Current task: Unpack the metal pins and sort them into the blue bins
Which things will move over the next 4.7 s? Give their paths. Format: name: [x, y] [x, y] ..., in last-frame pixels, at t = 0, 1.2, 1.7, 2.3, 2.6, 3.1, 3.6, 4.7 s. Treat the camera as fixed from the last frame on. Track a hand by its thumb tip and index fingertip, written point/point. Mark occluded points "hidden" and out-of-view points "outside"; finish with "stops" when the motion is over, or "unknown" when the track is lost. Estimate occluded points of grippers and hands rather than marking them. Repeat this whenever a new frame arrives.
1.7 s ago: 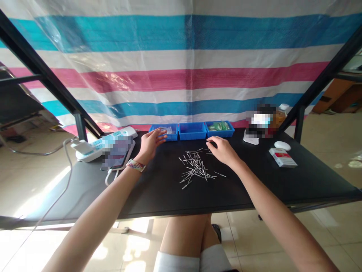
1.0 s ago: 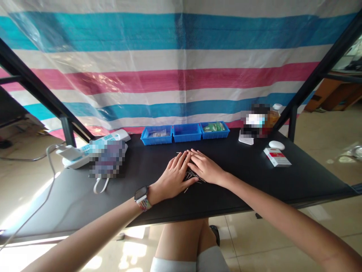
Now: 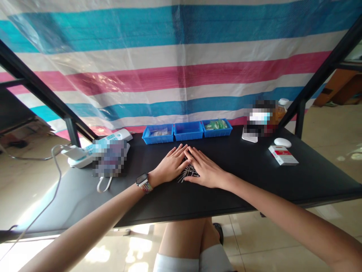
pile of metal pins: [189, 172] [188, 165] [189, 166] [186, 164] stops
silver metal pin: hidden hidden [202, 164] [192, 143] [186, 143] stops
left hand: [190, 163]/[192, 150] [187, 148]/[190, 150] [190, 154]/[194, 151] [187, 150]/[187, 149] [183, 146]/[180, 144] [181, 145]/[179, 148] stops
right hand: [184, 182]/[184, 151] [202, 155]/[201, 155] [207, 165]/[207, 165] [195, 140]/[198, 144] [189, 140]/[191, 144] [188, 144]/[190, 143] [188, 148]/[192, 147] [188, 148]/[192, 146]

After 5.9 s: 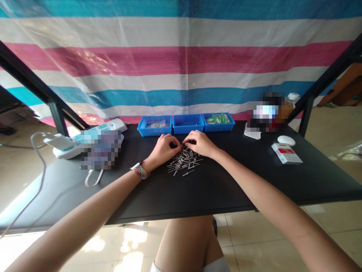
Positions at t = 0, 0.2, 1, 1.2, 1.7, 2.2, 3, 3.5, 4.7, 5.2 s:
silver metal pin: [183, 146] [183, 146] [183, 139] [183, 136] [184, 136] [184, 137] [198, 125] hidden hidden hidden
silver metal pin: hidden hidden hidden hidden hidden hidden hidden [188, 147] [184, 137] [186, 137]
left hand: [181, 146]/[180, 148] [181, 146]/[180, 148] [182, 140]/[181, 139] [180, 139]/[179, 139] [180, 137]/[179, 143] [181, 138]/[179, 141] [180, 148]/[183, 147] [181, 147]/[182, 149] [180, 139]/[178, 141] [181, 139]/[181, 145]
right hand: [186, 144]/[183, 146] [185, 146]/[184, 147] [185, 139]/[187, 142] [187, 135]/[189, 140] [187, 138]/[188, 135] [185, 137]/[189, 138] [200, 127]/[199, 125] [191, 147]/[190, 147] [187, 137]/[191, 141] [188, 138]/[192, 137]

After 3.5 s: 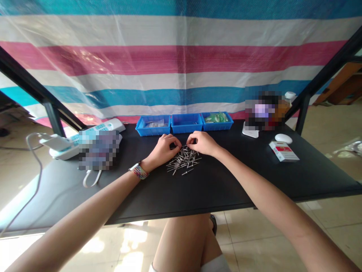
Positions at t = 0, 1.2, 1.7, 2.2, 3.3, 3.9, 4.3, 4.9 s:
silver metal pin: [186, 146] [183, 136] [184, 136] [194, 122] hidden hidden hidden hidden
left hand: [180, 146]/[181, 148] [178, 138]/[177, 140] [179, 138]/[180, 144] [173, 149]/[176, 148] [171, 142]/[171, 143] [178, 140]/[174, 141] [179, 139]/[175, 139] [176, 135]/[171, 142]
right hand: [189, 146]/[188, 146] [186, 136]/[189, 140] [186, 137]/[190, 135] [198, 123]/[195, 123] [191, 132]/[188, 135] [182, 143]/[182, 142] [183, 137]/[185, 142] [182, 145]/[185, 142]

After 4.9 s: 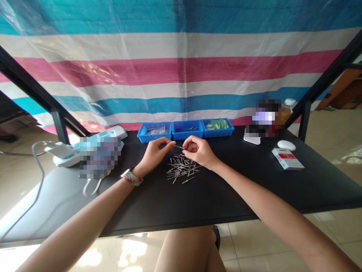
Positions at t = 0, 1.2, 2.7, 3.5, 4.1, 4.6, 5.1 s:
silver metal pin: [179, 147] [186, 135] hidden hidden hidden hidden hidden
silver metal pin: hidden hidden [181, 147] [185, 137] hidden hidden hidden
silver metal pin: hidden hidden hidden hidden [184, 154] [184, 146] [181, 147]
left hand: [176, 142]/[172, 150] [177, 148]/[178, 152] [181, 148]/[178, 152] [178, 146]/[178, 153] [177, 155]/[183, 155] [180, 151]/[181, 149] [178, 146]/[175, 153]
right hand: [182, 153]/[185, 149] [189, 136]/[191, 136] [184, 148]/[185, 150] [189, 138]/[190, 138] [188, 156]/[186, 156] [187, 145]/[185, 144] [183, 147]/[185, 145]

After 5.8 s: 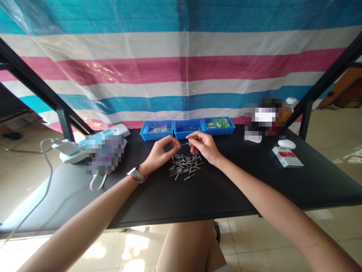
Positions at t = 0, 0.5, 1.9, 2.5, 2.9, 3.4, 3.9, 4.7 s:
left hand: [181, 146]/[179, 146] [179, 141]/[176, 148] [177, 144]/[179, 146] [182, 145]/[179, 146] [181, 145]/[178, 144] [179, 144]/[177, 145] [178, 141]/[177, 144] [183, 155]/[185, 156]
right hand: [188, 139]/[187, 139] [185, 144]/[190, 142] [192, 141]/[189, 140] [186, 145]/[187, 144] [186, 141]/[190, 145] [185, 143]/[188, 141] [188, 137]/[190, 137] [195, 152]/[194, 153]

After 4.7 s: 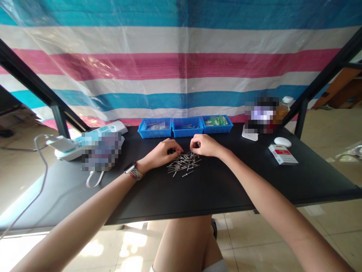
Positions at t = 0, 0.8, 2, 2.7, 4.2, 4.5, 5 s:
silver metal pin: hidden [189, 152] [183, 143] [182, 142] hidden hidden hidden
left hand: [181, 152]/[183, 154] [181, 151]/[183, 153] [180, 144]/[179, 149] [179, 143]/[176, 148] [180, 146]/[180, 146] [181, 142]/[180, 144] [181, 143]/[181, 138]
right hand: [193, 150]/[192, 151] [191, 151]/[191, 152] [186, 145]/[188, 142] [185, 144]/[188, 142] [185, 146]/[183, 146] [180, 147]/[183, 146] [183, 145]/[180, 145]

